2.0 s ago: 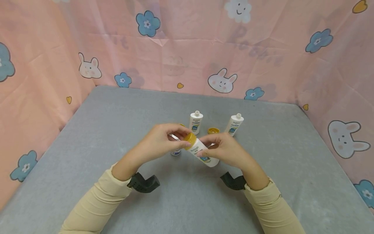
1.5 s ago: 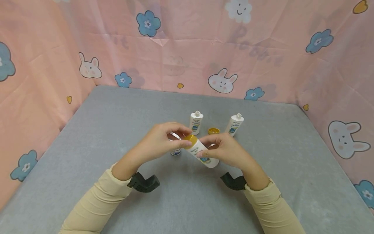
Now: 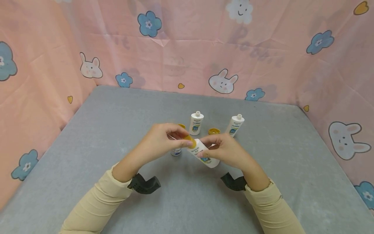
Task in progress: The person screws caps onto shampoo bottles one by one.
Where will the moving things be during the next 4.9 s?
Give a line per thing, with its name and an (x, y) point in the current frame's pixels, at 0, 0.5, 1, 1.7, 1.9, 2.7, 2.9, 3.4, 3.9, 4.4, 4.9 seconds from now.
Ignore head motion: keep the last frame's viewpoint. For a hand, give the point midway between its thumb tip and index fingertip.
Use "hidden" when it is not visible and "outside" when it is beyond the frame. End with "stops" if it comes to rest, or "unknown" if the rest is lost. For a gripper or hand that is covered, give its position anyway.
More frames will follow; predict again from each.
white shampoo bottle: (205, 153) (205, 153) (205, 154) (204, 155) (204, 155) (204, 156) (204, 156) (204, 162) (204, 152) stops

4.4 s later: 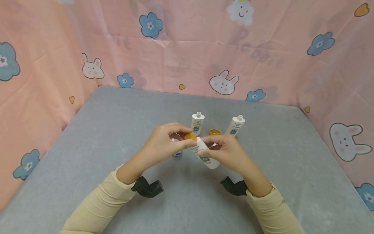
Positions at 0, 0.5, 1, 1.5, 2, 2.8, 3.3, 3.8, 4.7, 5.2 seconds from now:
white shampoo bottle: (205, 153) (206, 151) (205, 151) (206, 151) (206, 153) (206, 153) (207, 154) (207, 156) (205, 160) (201, 145)
yellow bottle cap: (191, 137) (192, 135) (192, 136) (193, 135) (193, 137) (193, 138) (194, 138) (194, 139) (195, 141) (192, 127)
left hand: (200, 139) (200, 135) (199, 136) (200, 135) (199, 136) (199, 138) (199, 137) (200, 138) (200, 139) (197, 126)
right hand: (202, 148) (203, 147) (203, 147) (204, 146) (203, 147) (203, 148) (204, 148) (203, 149) (205, 152) (201, 138)

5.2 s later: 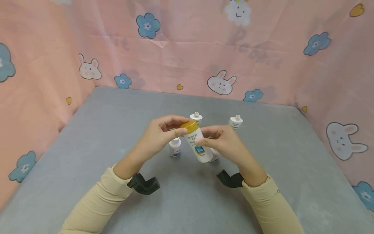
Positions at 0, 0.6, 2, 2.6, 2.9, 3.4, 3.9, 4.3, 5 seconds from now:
white shampoo bottle: (199, 145) (169, 105) (158, 118) stops
yellow bottle cap: (190, 127) (163, 91) (157, 108) stops
white shampoo bottle: (196, 120) (196, 120) (196, 120) (196, 120) (196, 120) (199, 124) (201, 123) (214, 117) (212, 143)
yellow bottle cap: hidden (179, 129) (179, 129) (179, 129) (179, 129) (179, 128) (180, 127) (183, 114) (185, 125)
left hand: (194, 126) (168, 95) (162, 107) (187, 116) (190, 120) (189, 126) (188, 126) (188, 115) (191, 124)
right hand: (199, 138) (171, 102) (169, 108) (207, 103) (207, 115) (201, 123) (203, 121) (209, 117) (205, 138)

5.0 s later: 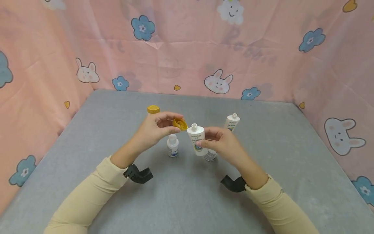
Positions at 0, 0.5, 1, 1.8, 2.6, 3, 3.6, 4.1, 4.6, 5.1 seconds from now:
white shampoo bottle: (198, 140) (195, 145) (195, 151) (198, 156) stops
yellow bottle cap: (180, 124) (178, 126) (182, 133) (184, 141) (186, 139) (186, 139) (187, 138) (187, 138) (185, 141) (186, 141)
left hand: (187, 123) (185, 126) (188, 132) (192, 142) (193, 138) (192, 135) (193, 132) (192, 135) stops
right hand: (201, 138) (197, 141) (196, 146) (197, 152) (199, 150) (199, 149) (199, 149) (199, 150) stops

